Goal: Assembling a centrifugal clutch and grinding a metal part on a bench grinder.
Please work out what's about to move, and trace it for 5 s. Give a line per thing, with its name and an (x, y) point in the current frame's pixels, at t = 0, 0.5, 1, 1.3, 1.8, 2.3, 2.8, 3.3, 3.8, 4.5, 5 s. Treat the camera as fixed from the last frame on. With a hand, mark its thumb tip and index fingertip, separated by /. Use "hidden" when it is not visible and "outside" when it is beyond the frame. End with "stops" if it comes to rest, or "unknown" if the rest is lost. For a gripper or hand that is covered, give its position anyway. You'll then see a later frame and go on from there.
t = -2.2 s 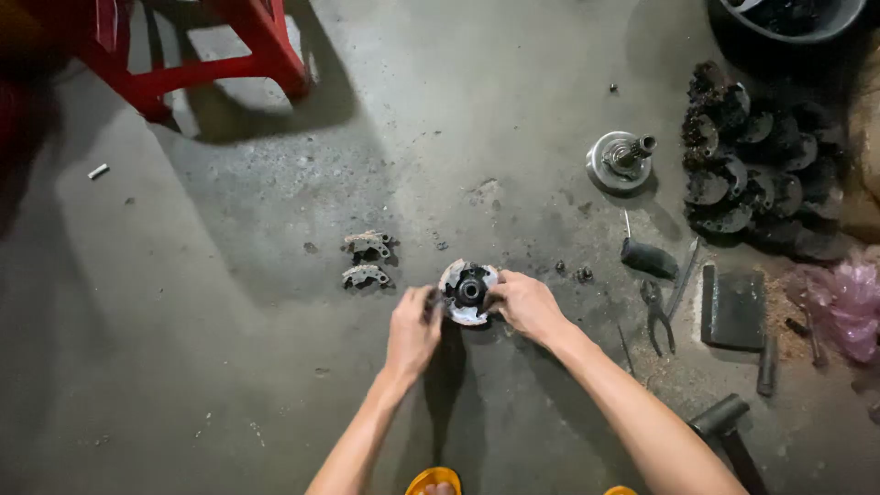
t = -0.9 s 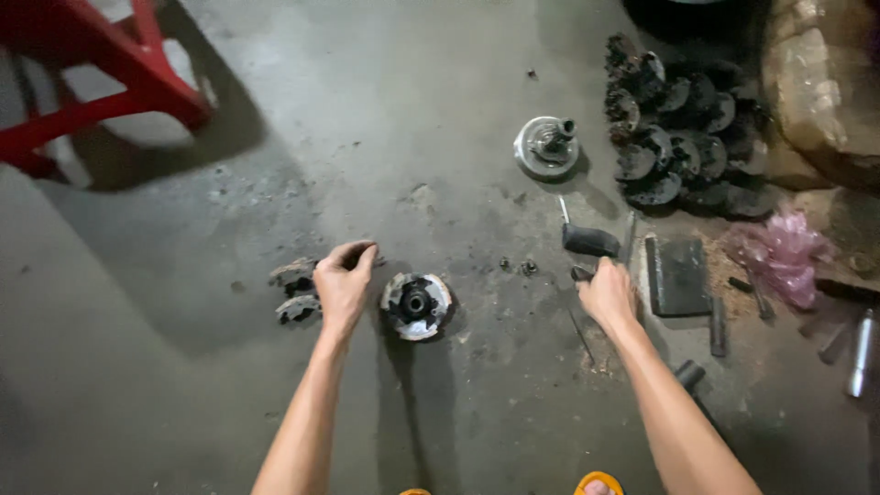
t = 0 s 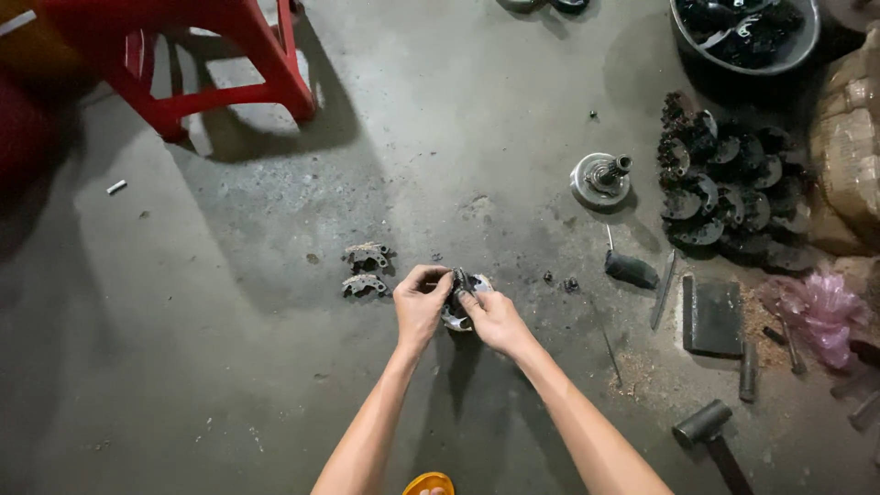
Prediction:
round centrifugal clutch assembly: (466, 301) (466, 301) (466, 301) (466, 301) (466, 301) (466, 301) (466, 301) (454, 321) (461, 342) (471, 366) (469, 364)
dark metal pliers: (466, 286) (464, 280) (468, 284) (467, 285) (479, 288) (476, 277) (499, 286) (518, 332) (499, 344) stops
left hand: (453, 278)/(450, 273) (452, 277)/(452, 273) (455, 279)/(455, 277) (457, 278)/(456, 277) (451, 285)/(450, 283) (453, 289)/(450, 291) (443, 277)/(438, 279) (438, 291)/(446, 287) (459, 326)/(460, 312) (469, 345)/(469, 333) (467, 342)/(468, 332)
right hand: (464, 297)/(469, 319) (466, 288)/(468, 322) (468, 292)/(472, 325) (471, 289)/(474, 326) (473, 302)/(474, 312) (462, 292)/(468, 300) (495, 291)/(498, 313) (516, 324)/(517, 329) (502, 326)/(499, 338) (489, 349)/(507, 360) (493, 331)/(509, 350)

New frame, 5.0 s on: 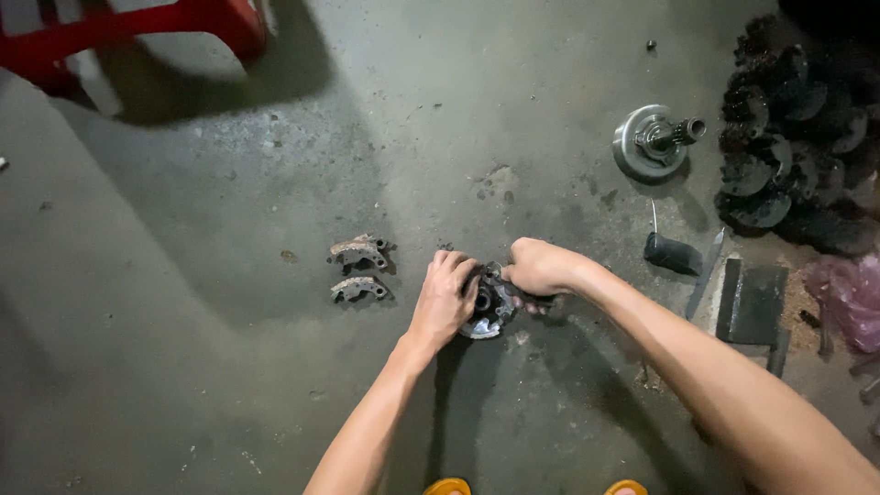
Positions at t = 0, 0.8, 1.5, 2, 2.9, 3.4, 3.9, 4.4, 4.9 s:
round centrifugal clutch assembly: (483, 301) (487, 287) (486, 275) (486, 275) (486, 275) (484, 271) (488, 269) (491, 275) (508, 285)
dark metal pliers: (514, 292) (506, 247) (556, 242) (501, 238) (496, 237) (500, 289) (529, 241) (570, 258) (550, 268)
left hand: (477, 280)/(481, 270) (484, 328)/(467, 254) (452, 226)/(443, 217) (483, 220)/(491, 207) (490, 230)/(492, 227) (469, 240)/(469, 238) (462, 289)/(459, 288) (485, 234)/(490, 231) (504, 255)/(501, 253)
right hand: (507, 275)/(519, 298) (506, 239)/(505, 257) (537, 254)/(532, 255) (505, 252)/(495, 273) (504, 248)/(494, 280) (505, 289)/(492, 308) (523, 249)/(518, 269) (563, 263)/(546, 283) (553, 267)/(547, 274)

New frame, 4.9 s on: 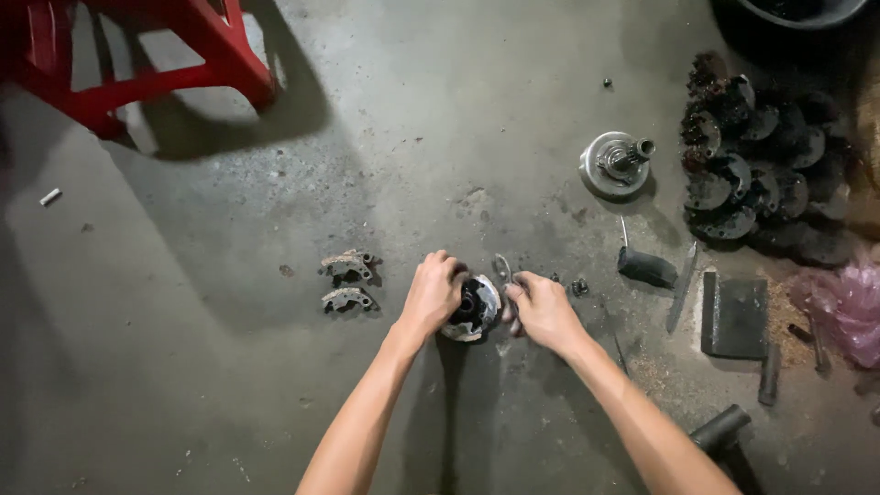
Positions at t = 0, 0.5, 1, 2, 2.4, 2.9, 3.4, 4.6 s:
round centrifugal clutch assembly: (469, 307) (474, 320) (479, 320) (483, 295) (483, 286) (464, 270) (464, 270) (475, 277)
dark metal pliers: (507, 286) (503, 312) (504, 305) (503, 247) (520, 236) (540, 230) (482, 242) (511, 280)
left hand: (463, 278)/(461, 276) (471, 300)/(471, 289) (472, 301)/(473, 291) (484, 332)/(461, 268) (489, 319)/(461, 252) (425, 232)/(421, 225) (457, 223)/(456, 213) (473, 237)/(473, 237)
right hand: (509, 285)/(506, 292) (499, 293)/(503, 313) (492, 311)/(505, 316) (507, 247)/(503, 257) (497, 242)/(502, 238) (522, 234)/(516, 239) (483, 253)/(476, 276) (501, 287)/(491, 304)

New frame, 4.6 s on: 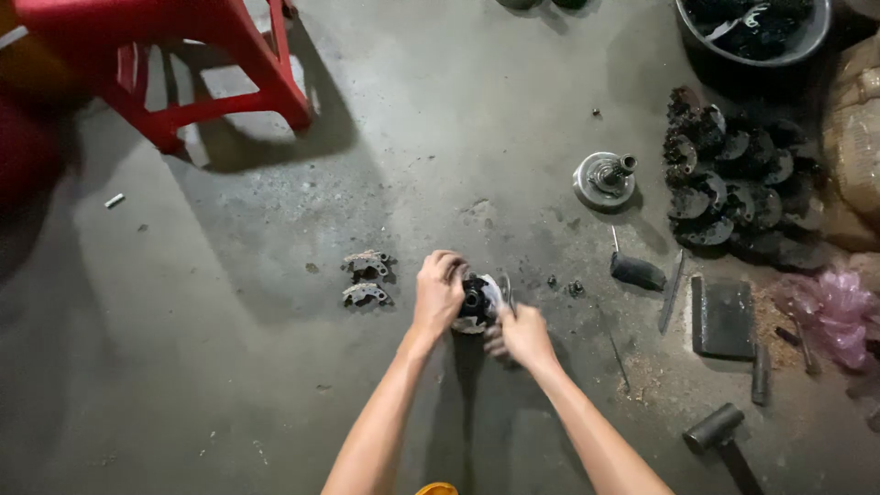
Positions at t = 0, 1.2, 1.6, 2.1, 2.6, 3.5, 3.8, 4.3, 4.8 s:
round centrifugal clutch assembly: (473, 302) (455, 299) (453, 309) (456, 311) (460, 326) (478, 352) (478, 358) (479, 339) (487, 291)
dark metal pliers: (507, 300) (520, 279) (520, 285) (516, 287) (497, 322) (509, 333) (512, 337) (503, 290) (596, 253)
left hand: (464, 267)/(465, 266) (443, 266)/(444, 263) (440, 269)/(442, 267) (449, 277)/(446, 284) (455, 309)/(457, 297) (476, 334)/(475, 321) (474, 336)/(475, 324) (499, 359)/(460, 303) (470, 329)/(456, 266)
right hand: (499, 308)/(493, 325) (512, 285)/(506, 304) (512, 290)/(505, 308) (508, 294)/(501, 312) (497, 304)/(496, 312) (499, 333)/(509, 346) (503, 325)/(513, 334) (500, 289)/(506, 302) (577, 265)/(581, 267)

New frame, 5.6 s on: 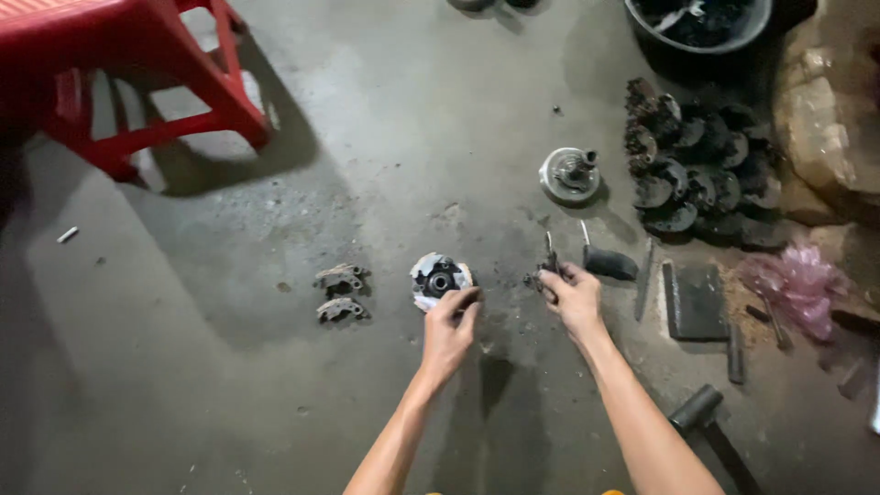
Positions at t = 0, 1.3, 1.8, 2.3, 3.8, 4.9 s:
dark metal pliers: (551, 261) (482, 340) (479, 331) (479, 336) (496, 310) (516, 282)
left hand: (478, 307)/(482, 291) (475, 339)/(469, 317) (474, 338)/(470, 319) (474, 343)/(469, 323) (455, 311)/(452, 295) (450, 313)/(453, 305)
right hand: (543, 274)/(546, 275) (479, 346)/(506, 360) (486, 343)/(503, 356) (476, 351)/(493, 368) (482, 325)/(483, 326) (492, 297)/(495, 301)

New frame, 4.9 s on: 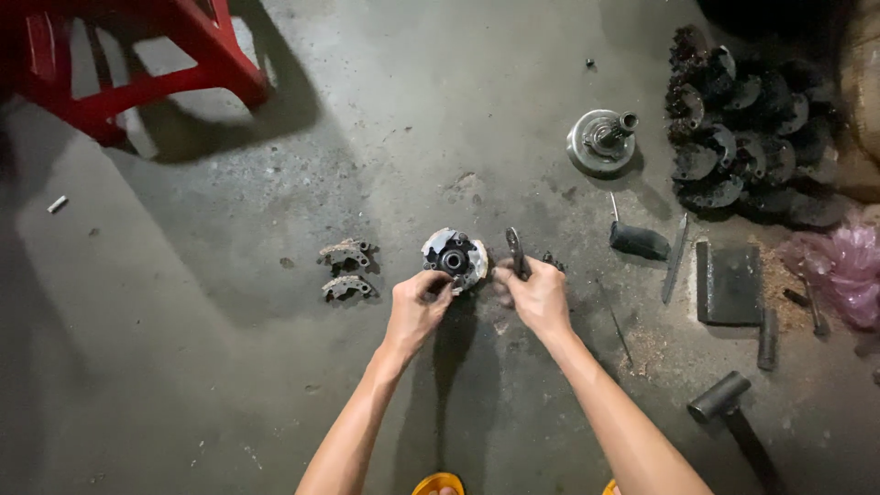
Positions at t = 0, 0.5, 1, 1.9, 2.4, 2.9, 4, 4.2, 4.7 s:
round centrifugal clutch assembly: (454, 261) (453, 256) (458, 254) (464, 268) (466, 316) (471, 327) (488, 319) (485, 321) (473, 307)
dark metal pliers: (518, 258) (507, 272) (496, 280) (521, 374) stops
thin metal hook rod: (616, 325) (616, 325) (616, 325) (534, 326) (494, 327) (459, 316) (459, 345) (454, 345) hidden
left hand: (449, 288)/(452, 280) (458, 284)/(458, 277) (460, 280)/(459, 277) (490, 282)/(440, 235) (425, 325)/(413, 297) (458, 341)/(437, 311) (468, 327)/(459, 312) (467, 327)/(458, 314) (460, 312)/(453, 312)
right hand: (492, 273)/(495, 277) (495, 288)/(490, 282) (490, 283)/(484, 287) (596, 332)/(620, 327) (517, 318)/(516, 315) (494, 314)/(502, 314) (494, 343)/(487, 343) (492, 341)/(489, 345) (467, 322)/(472, 325)

